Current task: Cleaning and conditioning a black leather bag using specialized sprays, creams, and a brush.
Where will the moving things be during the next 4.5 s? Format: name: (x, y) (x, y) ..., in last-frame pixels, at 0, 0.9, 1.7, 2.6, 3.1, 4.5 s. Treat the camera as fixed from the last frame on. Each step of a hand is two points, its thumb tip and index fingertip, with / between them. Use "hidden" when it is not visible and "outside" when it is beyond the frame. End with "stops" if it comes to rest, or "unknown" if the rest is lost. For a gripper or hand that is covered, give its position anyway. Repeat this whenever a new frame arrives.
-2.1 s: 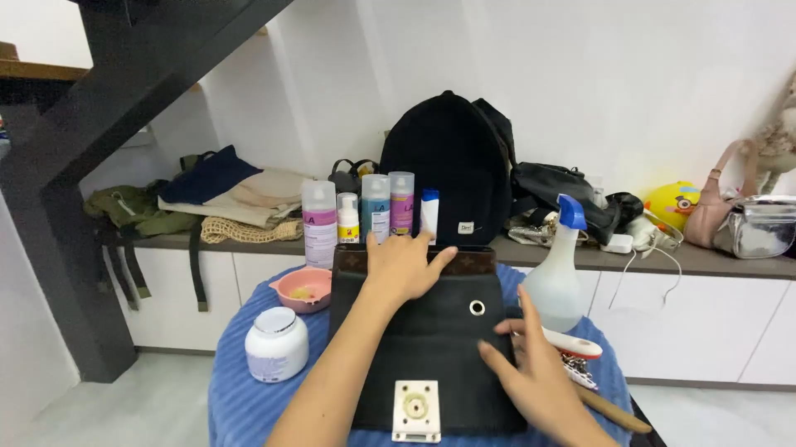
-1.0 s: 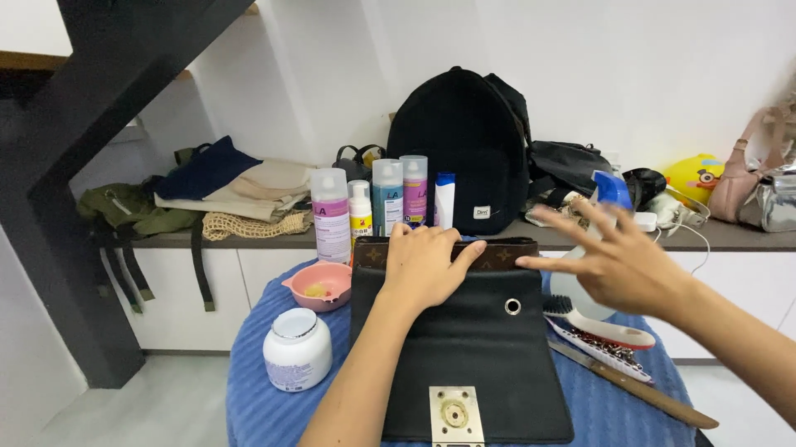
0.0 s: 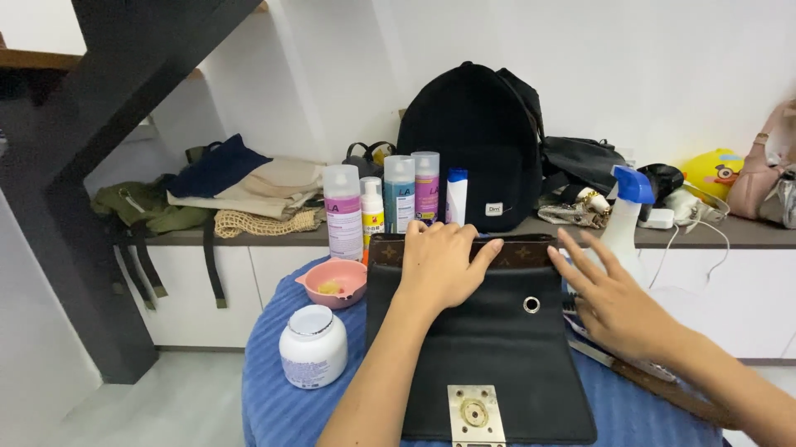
right hand: (583, 303)/(550, 250) (528, 262)/(533, 228) (530, 233)/(519, 221) (531, 235)/(518, 222) (559, 243)/(551, 209) (527, 311)/(526, 254)

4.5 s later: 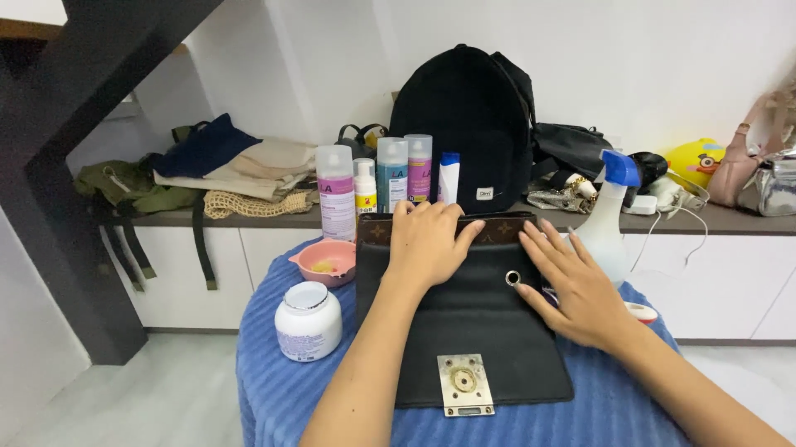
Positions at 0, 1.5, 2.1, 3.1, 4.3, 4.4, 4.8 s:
black leather handbag with brown trim: (458, 308) (457, 308) (458, 305) (480, 316) (507, 333) stops
white cream jar: (308, 322) (308, 322) (308, 322) (308, 322) (342, 267) (392, 250) (492, 254)
left hand: (480, 222)/(460, 217) (479, 225)/(460, 221) (478, 224)/(460, 213) (401, 209)/(370, 221) (384, 286)/(289, 214) (429, 275)/(338, 186) (511, 286)/(470, 195)
right hand: (516, 289)/(516, 234) (504, 236)/(504, 215) (571, 201)/(569, 215) (553, 225)/(551, 220) (545, 230)/(551, 221) (545, 231)/(550, 222) (540, 236)/(546, 223)

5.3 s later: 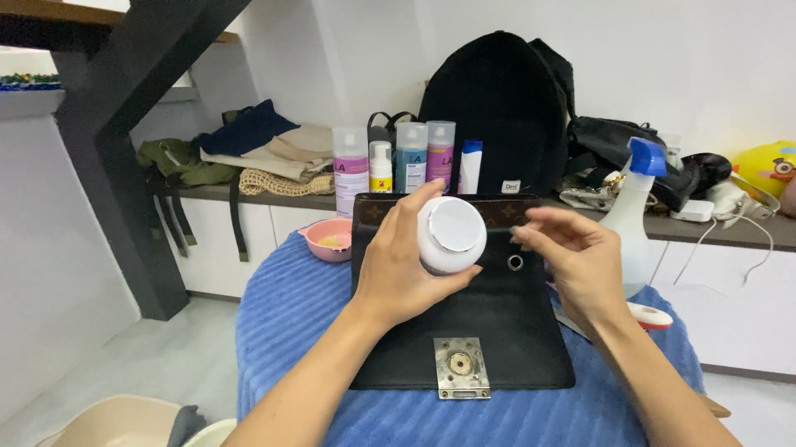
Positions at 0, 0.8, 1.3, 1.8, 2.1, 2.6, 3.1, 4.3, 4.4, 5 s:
white cream jar: (450, 235) (460, 243) (469, 248) (462, 243) (455, 236) (450, 236) (447, 236) (304, 198) (289, 215) (285, 275)
left hand: (474, 270)/(440, 180) (482, 272)/(452, 239) (503, 314)/(430, 196) (487, 276)/(445, 206) (458, 245)/(445, 208) (436, 225)/(477, 219) (423, 235)/(459, 217) (348, 213)/(258, 171) (333, 231)/(249, 191) (318, 294)/(252, 240)
right hand: (517, 233)/(528, 208) (511, 267)/(531, 216) (528, 245)/(520, 201) (580, 238)/(532, 231) (541, 272)/(499, 241) (461, 312)/(478, 247) (438, 323)/(442, 282) (625, 209)/(572, 235) (618, 209)/(555, 233) (575, 211)/(536, 244)

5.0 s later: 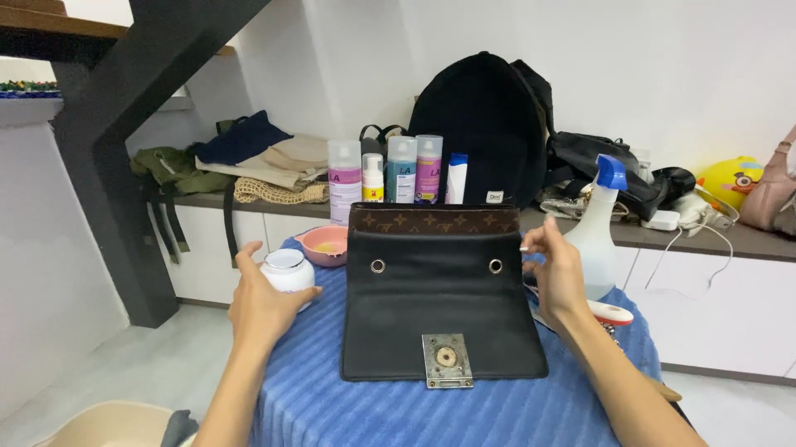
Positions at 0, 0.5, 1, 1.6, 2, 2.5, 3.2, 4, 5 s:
white cream jar: (287, 276) (310, 280) (310, 278) (302, 275) (292, 285) stops
left hand: (318, 293)/(256, 243) (339, 304)/(289, 239) (333, 310)/(296, 234) (328, 305)/(283, 233) (328, 276)/(261, 220) (408, 200)/(380, 179) (402, 208)/(387, 207) stops
right hand: (552, 217)/(518, 248) (515, 236)/(516, 227) (354, 266)/(372, 243) (380, 257)/(390, 237) (544, 193)/(517, 224) (571, 199)/(527, 216) (492, 230)/(471, 220) (462, 249)/(482, 215) (436, 260)/(459, 229)

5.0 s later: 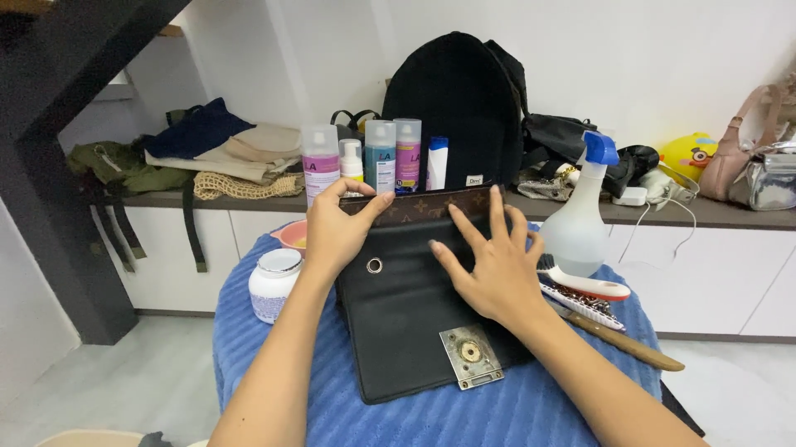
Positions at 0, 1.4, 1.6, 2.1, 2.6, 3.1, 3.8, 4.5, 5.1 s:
right hand: (434, 246)/(454, 212) (417, 220)/(482, 203) (410, 234)/(476, 213) (469, 217)/(476, 193) (449, 270)/(470, 194) (402, 297)/(426, 221) (430, 234)/(468, 182) (427, 238)/(463, 190) (436, 232)/(458, 185)

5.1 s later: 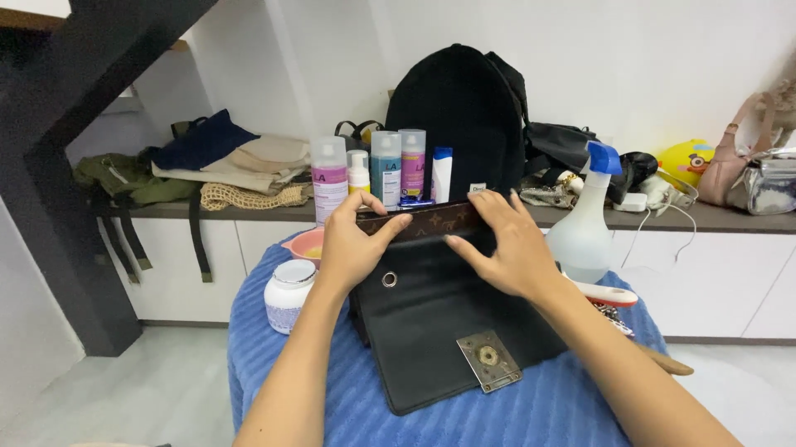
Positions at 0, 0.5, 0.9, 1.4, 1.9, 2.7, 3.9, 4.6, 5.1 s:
right hand: (448, 242)/(468, 196) (515, 204)/(515, 170) (438, 272)/(464, 212) (440, 283)/(459, 231) (505, 201)/(505, 175) (465, 225)/(478, 216) (436, 213)/(485, 198) (450, 239)/(504, 154) (451, 224)/(499, 162)

